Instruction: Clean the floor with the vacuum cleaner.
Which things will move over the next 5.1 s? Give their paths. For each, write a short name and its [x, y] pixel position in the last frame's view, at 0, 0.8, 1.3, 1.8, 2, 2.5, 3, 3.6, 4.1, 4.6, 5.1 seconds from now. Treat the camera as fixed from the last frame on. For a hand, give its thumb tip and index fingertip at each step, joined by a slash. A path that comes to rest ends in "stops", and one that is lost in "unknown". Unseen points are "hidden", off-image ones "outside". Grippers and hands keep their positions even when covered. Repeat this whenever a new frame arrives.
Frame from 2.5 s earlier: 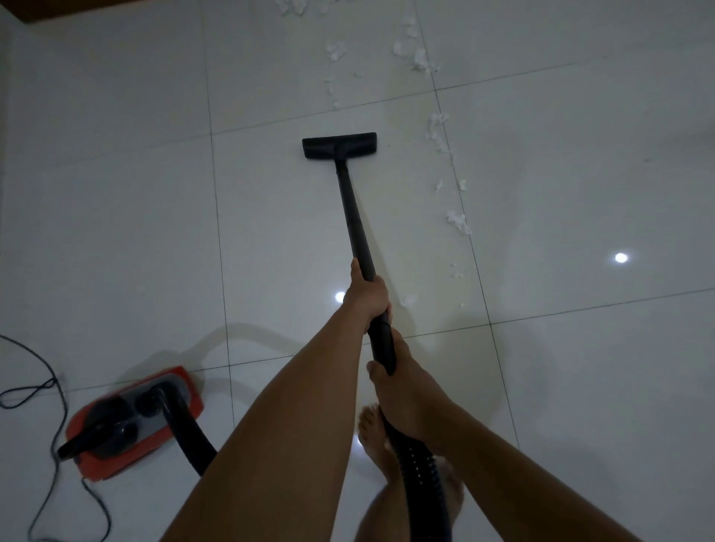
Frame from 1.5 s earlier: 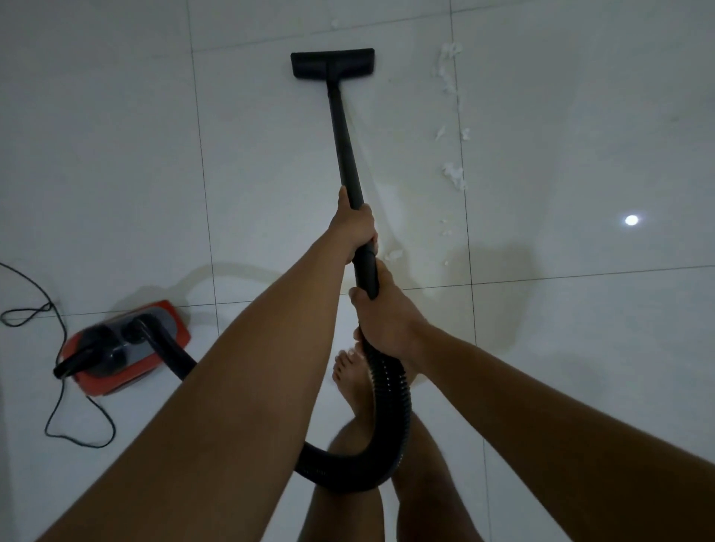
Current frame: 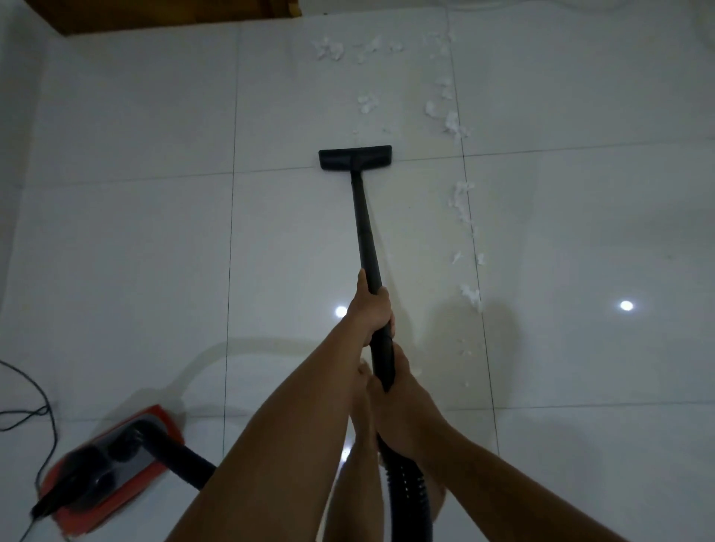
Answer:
black vacuum wand with floor nozzle and hose: [369, 257] [363, 218] [374, 219] [360, 144] [355, 114] [344, 73] [338, 47] [337, 46] [338, 33] outside outside
left hand: [383, 292]/[362, 269] [379, 261]/[359, 239] [389, 260]/[366, 239] [375, 188]/[356, 173] [369, 160]/[350, 147] [357, 122]/[341, 112] [353, 96]/[337, 89] [352, 101]/[336, 94] [351, 91]/[336, 83] [350, 49]/[335, 45] [346, 49]/[334, 44]
right hand: [366, 368]/[383, 336] [355, 325]/[380, 296] [377, 319]/[387, 296] [365, 223]/[377, 206] [356, 187]/[371, 174] [340, 131]/[356, 124] [336, 99]/[353, 94] [335, 98]/[350, 95] [331, 83]/[350, 71] [330, 40]/[349, 36] [321, 36]/[339, 31]

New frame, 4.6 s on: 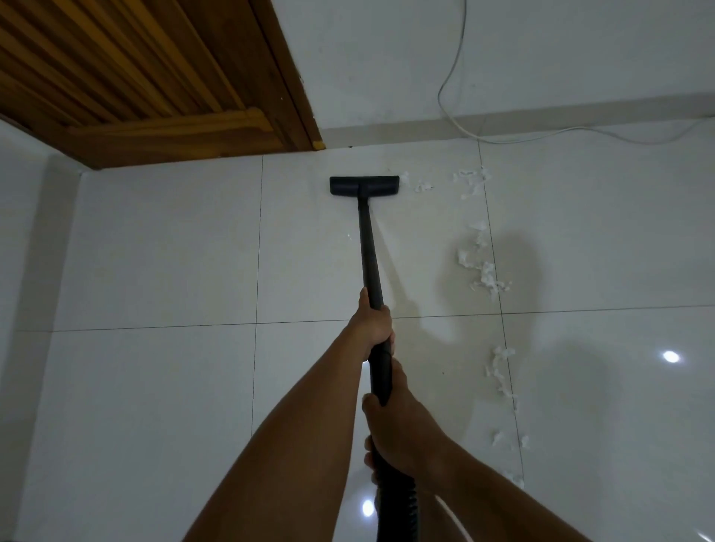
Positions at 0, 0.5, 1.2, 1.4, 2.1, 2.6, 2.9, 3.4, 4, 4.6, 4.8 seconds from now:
black vacuum wand with floor nozzle and hose: [371, 270] [366, 273] [377, 355] [382, 346] [405, 277] [412, 248] [414, 238] [416, 221] [419, 240] [421, 366] [428, 411]
left hand: [383, 310]/[366, 288] [379, 310]/[365, 285] [393, 399]/[382, 365] [396, 393]/[382, 354] [418, 321]/[402, 293] [423, 290]/[408, 266] [423, 276]/[412, 255] [424, 261]/[416, 243] [427, 278]/[421, 260] [435, 398]/[419, 361] [441, 445]/[422, 401]
right hand: [366, 393]/[386, 350] [356, 391]/[374, 346] [359, 527]/[379, 474] [360, 510]/[389, 454] [397, 408]/[413, 367] [407, 362]/[421, 325] [412, 341]/[420, 309] [416, 317]/[424, 289] [419, 343]/[422, 318] [421, 529]/[423, 483] outside/[435, 537]

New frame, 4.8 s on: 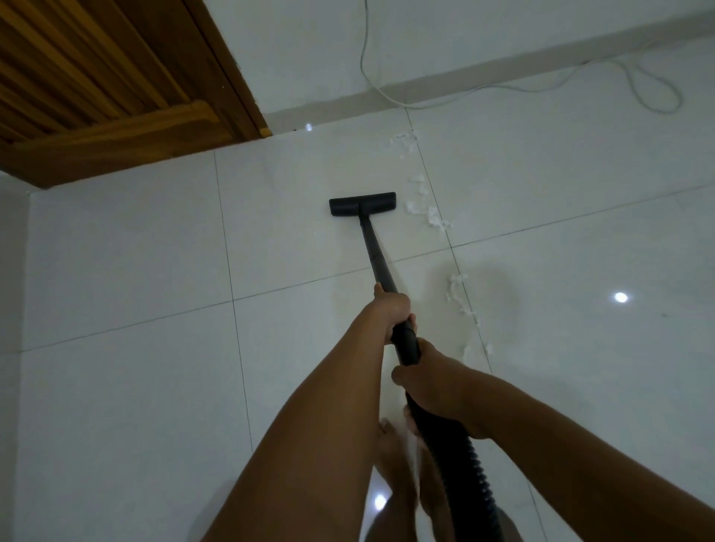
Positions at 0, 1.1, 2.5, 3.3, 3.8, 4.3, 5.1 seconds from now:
black vacuum wand with floor nozzle and hose: [381, 272] [497, 509] outside outside outside outside outside
left hand: [399, 305]/[382, 285] [505, 526]/[473, 480] outside outside outside outside outside
right hand: [396, 374]/[399, 350] outside outside outside outside outside outside

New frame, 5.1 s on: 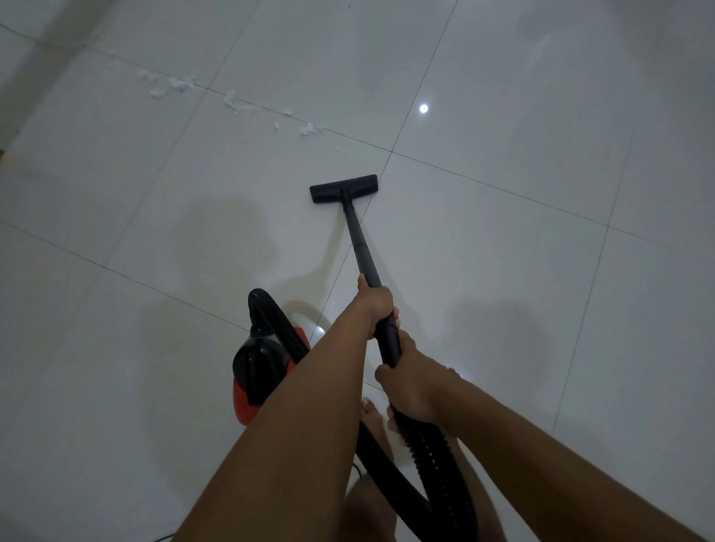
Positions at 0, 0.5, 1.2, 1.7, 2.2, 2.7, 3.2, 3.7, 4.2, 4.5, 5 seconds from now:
black vacuum wand with floor nozzle and hose: [366, 264] [400, 249] [408, 179] [389, 135] [394, 85] [397, 60] [387, 58] [356, 54] [315, 49] [321, 45] [354, 46]
left hand: [384, 297]/[363, 274] [415, 286]/[390, 265] [426, 213]/[399, 202] [409, 169]/[381, 164] [420, 118]/[389, 124] [421, 93]/[389, 101] [413, 88]/[382, 98] [385, 81]/[357, 94] [346, 72]/[322, 86] [349, 68]/[325, 83] [379, 72]/[354, 86]
right hand: [383, 368]/[389, 327] [420, 357]/[426, 309] [452, 256]/[444, 227] [434, 189]/[429, 173] [461, 114]/[448, 110] [476, 76]/[452, 79] [460, 68]/[445, 74] [429, 60]/[411, 67] [382, 55]/[371, 54] [390, 54]/[375, 50] [428, 50]/[409, 52]

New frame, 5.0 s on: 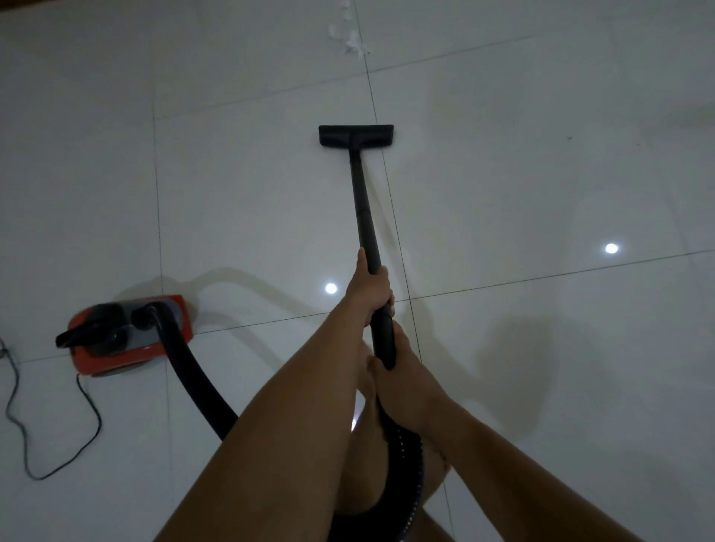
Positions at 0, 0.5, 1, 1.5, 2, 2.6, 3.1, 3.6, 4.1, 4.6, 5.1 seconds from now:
black vacuum wand with floor nozzle and hose: [368, 235] [364, 195] [351, 112] [359, 91] [359, 47] outside outside outside outside outside outside
red and black vacuum cleaner canister: [128, 334] [128, 334] [128, 334] [128, 334] [128, 334] [119, 82] [150, 256] stops
left hand: [383, 273]/[362, 250] [381, 236]/[361, 217] [370, 156]/[350, 143] [378, 140]/[357, 131] [378, 96]/[357, 89] [355, 24]/[338, 22] [352, 1]/[335, 1] outside outside outside outside
right hand: [367, 350]/[379, 314] [365, 305]/[381, 269] [351, 191]/[362, 174] [359, 167]/[378, 146] [363, 98]/[373, 89] [336, 1]/outside outside outside outside outside outside

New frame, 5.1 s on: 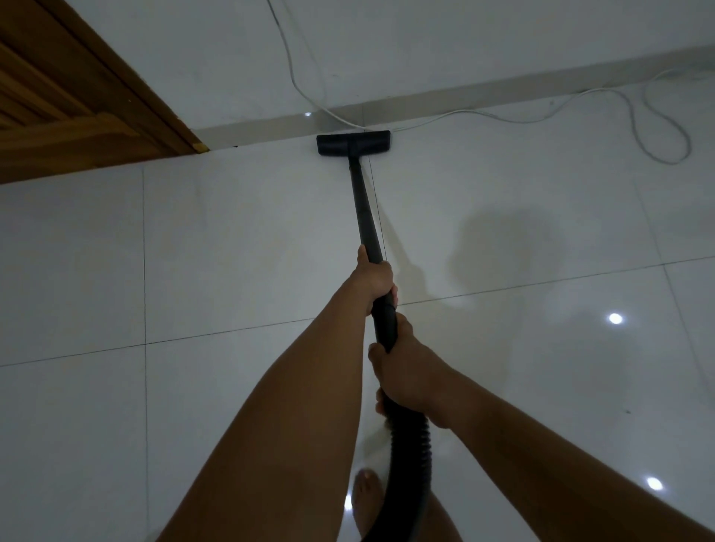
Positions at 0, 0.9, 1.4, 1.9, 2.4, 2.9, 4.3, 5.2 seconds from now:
black vacuum wand with floor nozzle and hose: [369, 237] [431, 419] [439, 496] outside outside [434, 538] outside outside
left hand: [385, 269]/[363, 247] [443, 456]/[420, 402] [450, 523]/[428, 460] outside/[431, 521] outside outside/[416, 490] outside outside
right hand: [372, 347]/[384, 312] outside outside outside outside outside outside outside

